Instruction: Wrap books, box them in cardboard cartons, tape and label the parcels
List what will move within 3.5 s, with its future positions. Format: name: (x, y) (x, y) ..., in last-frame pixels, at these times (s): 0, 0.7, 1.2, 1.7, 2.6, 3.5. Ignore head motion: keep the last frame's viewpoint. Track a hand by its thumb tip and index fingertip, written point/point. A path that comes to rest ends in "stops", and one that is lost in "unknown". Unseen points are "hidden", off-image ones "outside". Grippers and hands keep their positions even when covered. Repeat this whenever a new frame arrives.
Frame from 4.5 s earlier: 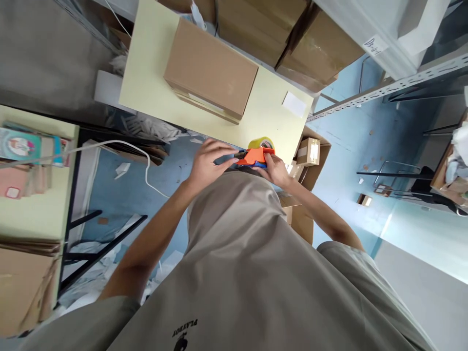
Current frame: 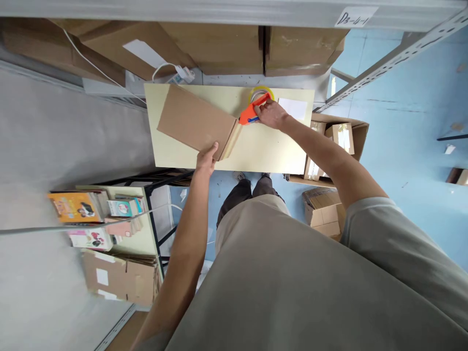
small brown cardboard carton: (198, 123) (203, 125) (206, 126) (205, 129) (207, 131) (199, 131)
orange and blue tape dispenser: (255, 107) (220, 162) (245, 161) (261, 134) (263, 151) (261, 119)
right hand: (253, 112)/(259, 104) (225, 165)/(222, 163) (248, 169)/(246, 163) (262, 143)/(264, 132) (264, 159)/(265, 151) (247, 127)/(253, 126)

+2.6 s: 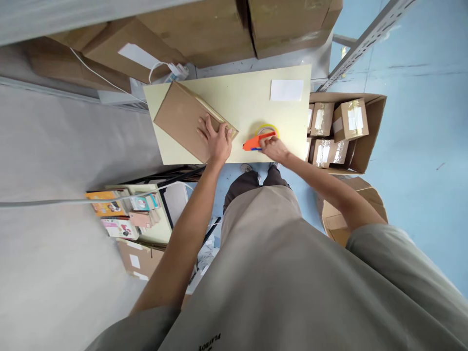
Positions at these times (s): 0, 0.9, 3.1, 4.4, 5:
small brown cardboard carton: (195, 123) (194, 123) (194, 120) (223, 112) (218, 103)
orange and blue tape dispenser: (261, 139) (251, 106) outside stops
left hand: (235, 129)/(231, 125) (234, 140)/(233, 128) (207, 116)/(196, 105) (204, 106)/(193, 101) (275, 104)/(271, 96)
right hand: (260, 148)/(261, 139) (237, 115)/(245, 114) (236, 122)/(235, 129) (262, 97)/(266, 101) (291, 97)/(296, 95)

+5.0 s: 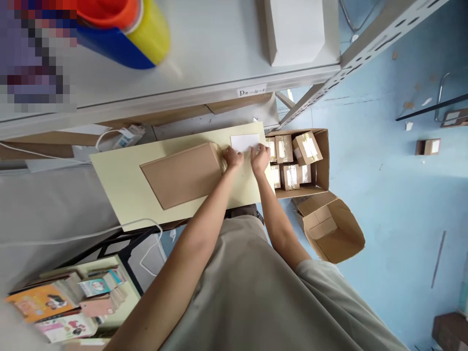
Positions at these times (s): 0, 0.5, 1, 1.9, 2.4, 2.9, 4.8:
white adhesive label: (245, 142) (246, 143) (248, 142) (270, 142) (267, 157) (198, 212) (50, 271)
left hand: (240, 156)/(236, 148) (237, 147)/(236, 147) (249, 146)/(255, 146) (259, 151)/(262, 136) (252, 169)/(257, 161) (200, 228)/(200, 225) (30, 219)/(17, 217)
right hand: (254, 148)/(258, 145) (259, 143)/(258, 147) (250, 134)/(256, 134) (281, 138)/(278, 145) (284, 149)/(280, 164) (218, 182)/(232, 196) (65, 259)/(106, 245)

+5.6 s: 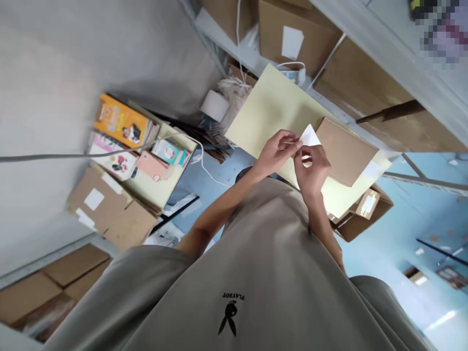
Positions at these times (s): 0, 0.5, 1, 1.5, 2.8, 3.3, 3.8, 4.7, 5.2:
white adhesive label: (309, 137) (297, 161) (343, 167) (355, 168) (328, 152) stops
left hand: (304, 142)/(295, 140) (280, 162)/(276, 165) (343, 162)/(329, 163) (356, 159)/(339, 160) (315, 143)/(314, 146) stops
right hand: (298, 147)/(296, 152) (310, 164)/(306, 164) (353, 173)/(345, 176) (365, 175)/(354, 180) (344, 160)/(338, 164) (341, 160)/(337, 165) (345, 148)/(342, 150) (327, 142)/(325, 147) (320, 138)/(319, 140)

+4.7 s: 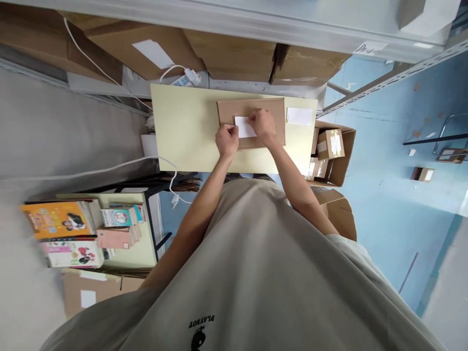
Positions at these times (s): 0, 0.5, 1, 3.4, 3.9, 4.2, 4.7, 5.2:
small brown cardboard carton: (252, 123) (252, 123) (252, 123) (322, 158) (342, 167) (345, 148) (332, 138) (332, 138)
left hand: (235, 126)/(235, 129) (235, 128)/(236, 130) (237, 132)/(235, 128) (308, 144)/(299, 142) (339, 149)/(343, 144) (340, 139)/(345, 130) (284, 158)/(287, 155) (200, 183)/(203, 170)
right hand: (244, 118)/(248, 123) (237, 118)/(239, 120) (235, 116)/(239, 120) (343, 176)/(332, 169) (342, 185)/(329, 183) (339, 166)/(328, 164) (323, 153)/(314, 154) (240, 160)/(239, 156)

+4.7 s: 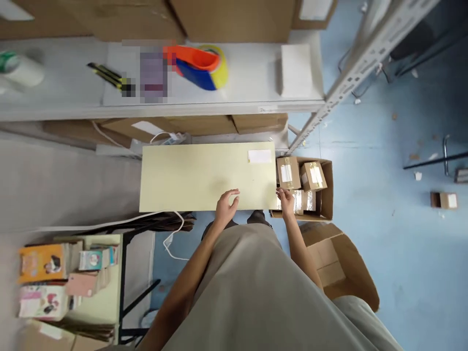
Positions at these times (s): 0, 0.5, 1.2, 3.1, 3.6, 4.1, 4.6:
orange book: (42, 262) (42, 262) (42, 262) outside (16, 284) (27, 255) (100, 186)
left hand: (236, 196)/(240, 193) (148, 226)/(149, 214) (65, 308)/(50, 303) unknown
right hand: (279, 188)/(277, 189) (180, 203)/(188, 198) (50, 280)/(78, 265) outside (7, 304)/(29, 283) (12, 279)/(58, 252) (72, 200)/(107, 185)

